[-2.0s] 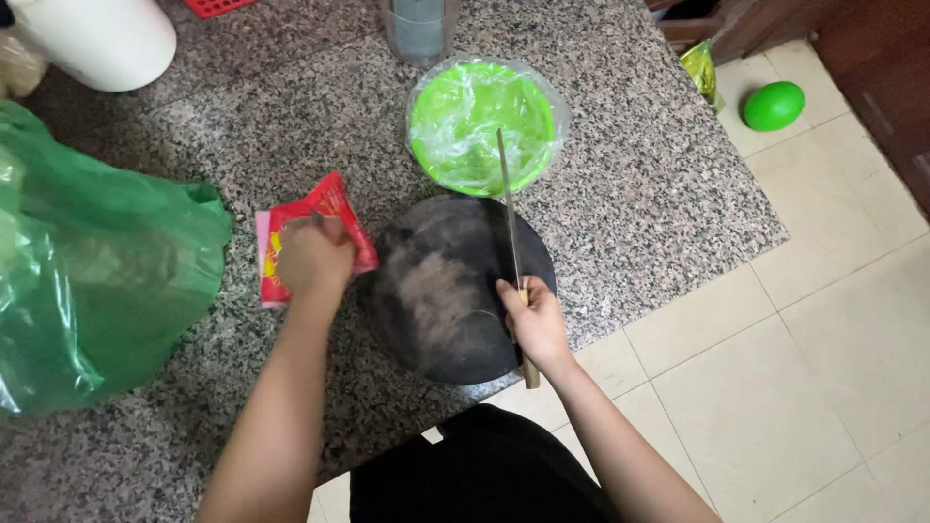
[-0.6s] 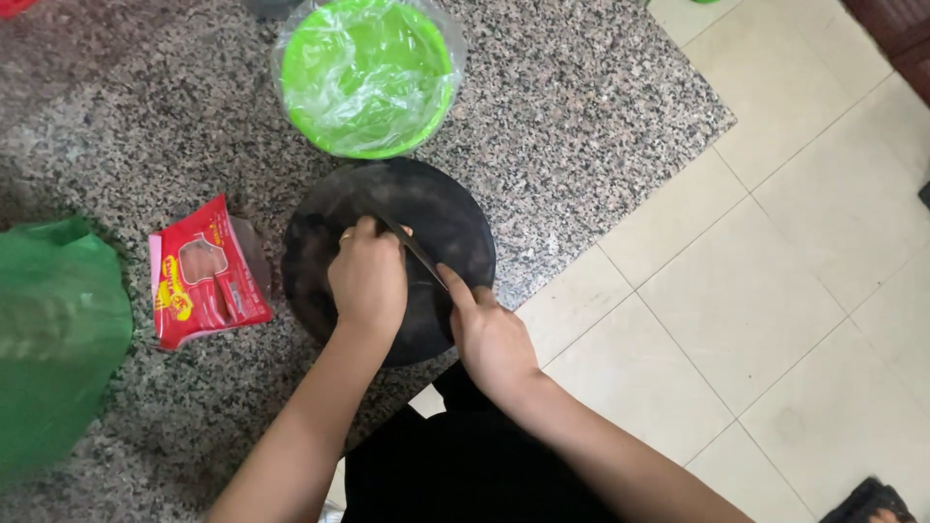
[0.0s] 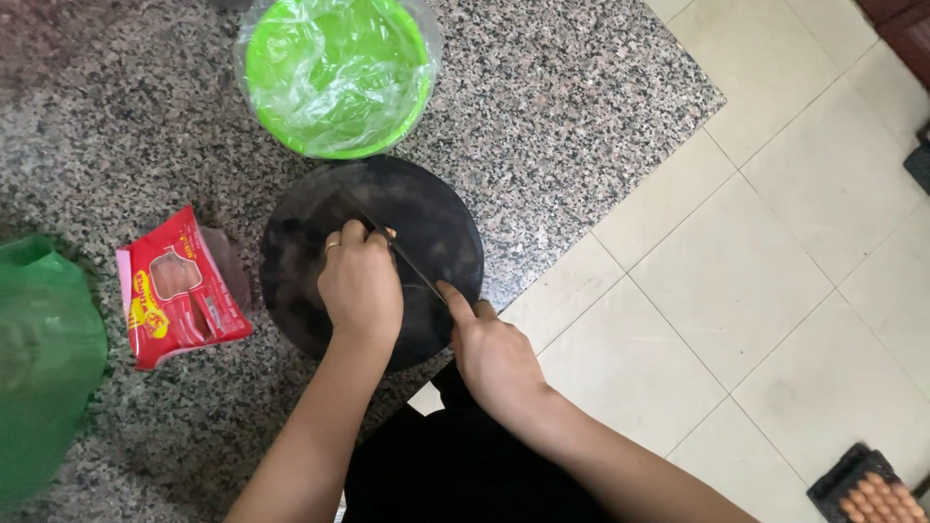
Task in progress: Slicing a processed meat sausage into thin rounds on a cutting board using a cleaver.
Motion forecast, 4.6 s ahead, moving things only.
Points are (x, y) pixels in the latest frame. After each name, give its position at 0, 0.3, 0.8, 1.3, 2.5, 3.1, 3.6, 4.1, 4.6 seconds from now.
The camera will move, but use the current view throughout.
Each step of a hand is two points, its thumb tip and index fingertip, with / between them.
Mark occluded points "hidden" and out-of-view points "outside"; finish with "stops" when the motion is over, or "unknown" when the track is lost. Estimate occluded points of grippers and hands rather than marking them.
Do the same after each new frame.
cleaver with wooden handle: (411, 264) (411, 262) (410, 258) (458, 271) (406, 255) (395, 241) (414, 263) (418, 264) (391, 238)
small sausage end piece: hidden hidden hidden (424, 212) (511, 168) stops
right hand: (463, 330)/(446, 284) (462, 324)/(442, 281) (459, 318)/(440, 277) (482, 313)/(467, 280) (452, 307)/(434, 267) (441, 298)/(425, 259) (467, 322)/(449, 285) (469, 317)/(449, 282) (437, 288)/(418, 254)

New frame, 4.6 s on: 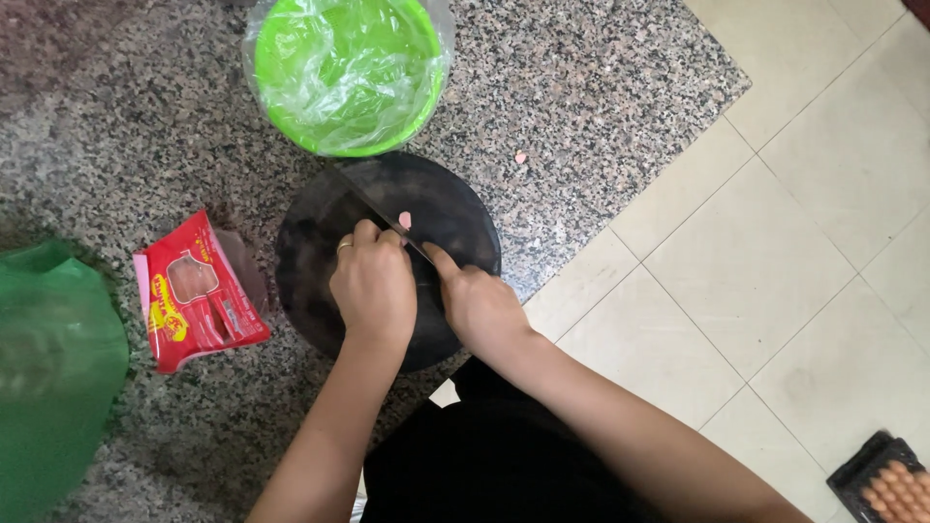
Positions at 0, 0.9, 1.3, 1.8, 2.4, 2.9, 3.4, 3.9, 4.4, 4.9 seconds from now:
cleaver with wooden handle: (401, 234) (419, 255) (397, 229) (431, 265) (404, 237) (430, 251) (425, 260) (416, 252) (403, 235) (430, 262)
right hand: (450, 283)/(429, 248) (469, 300)/(448, 268) (444, 276)/(422, 240) (487, 319)/(464, 283) (449, 280)/(427, 250) (476, 298)/(461, 269) (480, 304)/(459, 275) (467, 297)/(446, 267) (453, 282)/(432, 251) (488, 310)/(466, 279)

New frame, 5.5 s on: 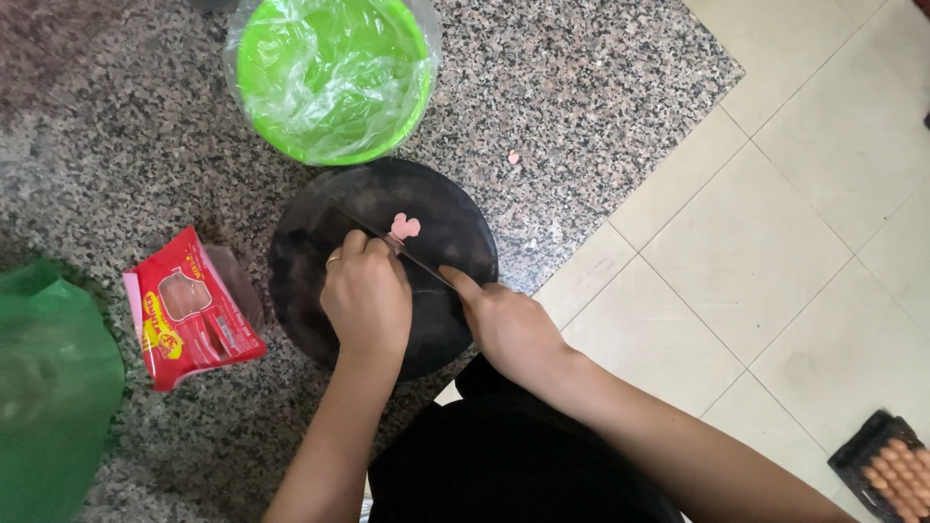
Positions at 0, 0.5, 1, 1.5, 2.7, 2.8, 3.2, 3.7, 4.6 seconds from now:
cleaver with wooden handle: (414, 260) (406, 249) (506, 224) (627, 234) (580, 327) (587, 293) (591, 224) (642, 352) (430, 274)
pink sausage: hidden hidden (390, 244) (383, 248) (400, 244) (398, 244) (401, 257) (418, 269) (417, 269)
left hand: (390, 258)/(387, 265) (387, 255)/(389, 259) (391, 255)/(394, 261) (384, 267)/(380, 254) (409, 269)/(399, 245) (407, 270)/(397, 243) (409, 284)/(396, 257) (410, 290)/(411, 264) (420, 286)/(419, 277)
right hand: (473, 303)/(450, 274) (458, 290)/(435, 262) (536, 282)/(529, 263) (629, 254)/(632, 230) (587, 358)/(582, 349) (595, 322)/(582, 315) (580, 263)/(591, 240) (622, 401)/(629, 383) (473, 345)/(461, 302)

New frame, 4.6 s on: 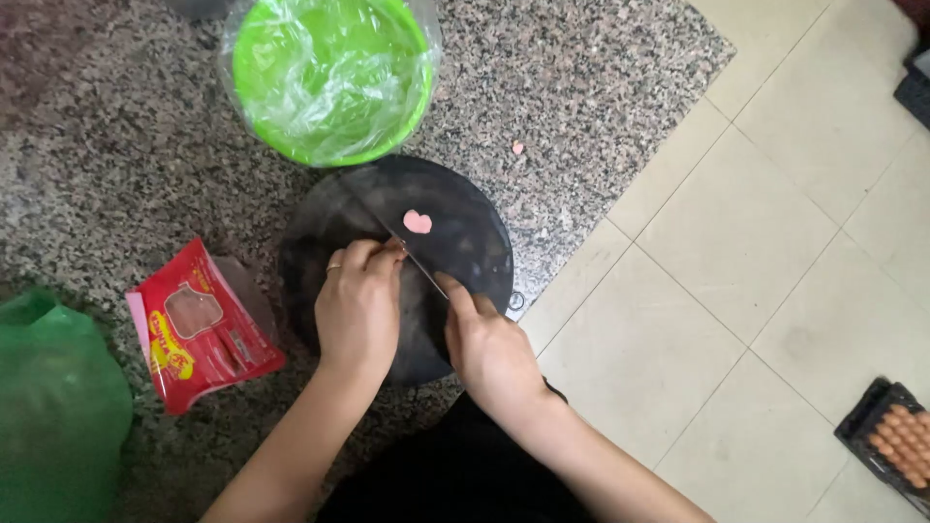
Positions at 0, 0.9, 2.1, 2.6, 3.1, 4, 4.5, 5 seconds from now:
cleaver with wooden handle: (408, 254) (414, 267) (411, 262) (398, 238) (424, 269) (415, 266) (392, 232) (417, 265)
left hand: (399, 267)/(398, 257) (396, 233)/(386, 255) (395, 231)/(387, 252) (402, 240)/(393, 253) (395, 252)/(388, 260) (380, 255)/(381, 263) (394, 246)/(387, 261) (397, 244)/(385, 263)
right hand: (455, 323)/(441, 281) (471, 347)/(452, 296) (461, 333)/(444, 292) (447, 308)/(433, 269) (471, 332)/(460, 295) (465, 340)/(460, 291) (440, 300)/(423, 261) (470, 334)/(453, 293)

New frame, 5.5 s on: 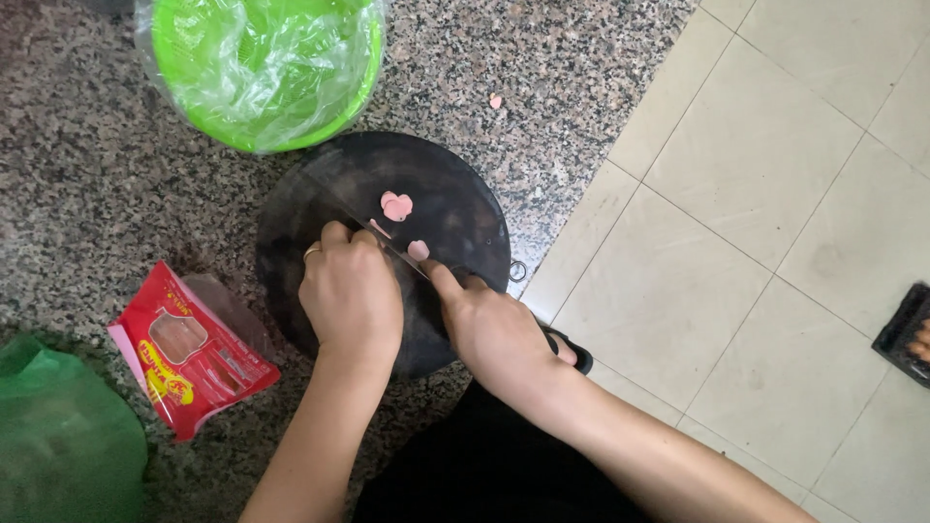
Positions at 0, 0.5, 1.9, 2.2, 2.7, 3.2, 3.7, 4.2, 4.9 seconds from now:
cleaver with wooden handle: (391, 245) (381, 236) (420, 270) (413, 236) (471, 189) (461, 199) (452, 207) (394, 263) (381, 255)
pink sausage: hidden hidden hidden hidden (333, 288) (333, 288) (351, 268) (368, 249) hidden
thin round sausage slice: (418, 250) (418, 250) (418, 250) (428, 250) (440, 250) (436, 242) (401, 222) stops
left hand: (375, 242)/(370, 257) (376, 238)/(370, 258) (389, 246)/(397, 217) (381, 254)/(398, 249) (449, 262)/(422, 250) (446, 251)/(425, 235) (386, 222)/(369, 199) (372, 269)/(366, 263) (369, 264)/(360, 259)
right hand: (453, 305)/(430, 269) (439, 293)/(419, 253) (455, 318)/(461, 279) (463, 299)/(474, 264) (502, 262)/(521, 244) (493, 269)/(511, 250) (483, 279)/(500, 260) (448, 320)/(429, 276) (445, 323)/(420, 272)

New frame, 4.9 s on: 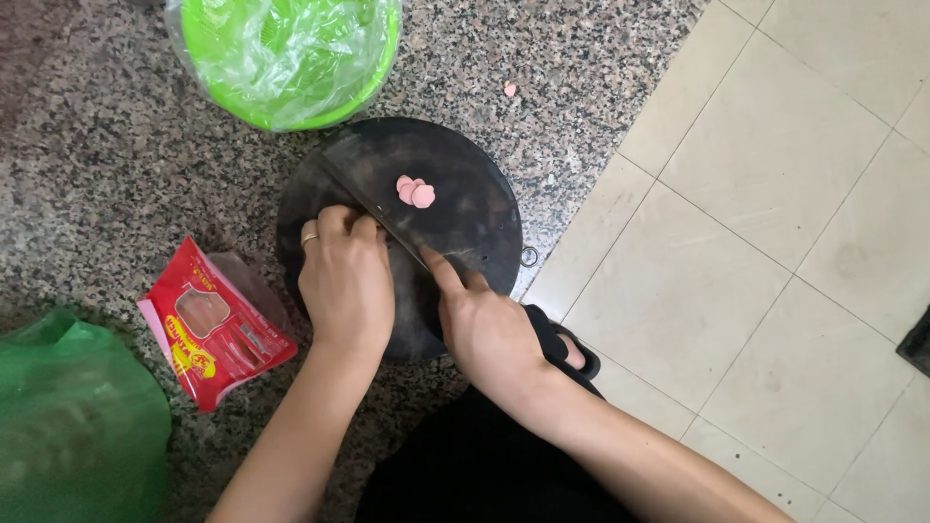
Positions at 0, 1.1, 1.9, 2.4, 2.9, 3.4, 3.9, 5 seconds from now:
cleaver with wooden handle: (392, 232) (392, 248) (382, 240) (363, 219) (392, 256) (373, 232) (379, 236) (362, 238)
left hand: (381, 243)/(372, 237) (367, 225)/(360, 251) (368, 230)/(361, 241) (363, 227)/(357, 247) (388, 247)/(355, 253) (372, 228)/(360, 252) (365, 237)/(359, 250) (362, 241)/(353, 266)
right hand: (454, 302)/(430, 251) (459, 318)/(436, 274) (435, 294)/(414, 257) (412, 276)/(391, 239) (452, 325)/(438, 272) (431, 289)/(410, 255) (435, 289)/(413, 256) (418, 300)/(398, 263)

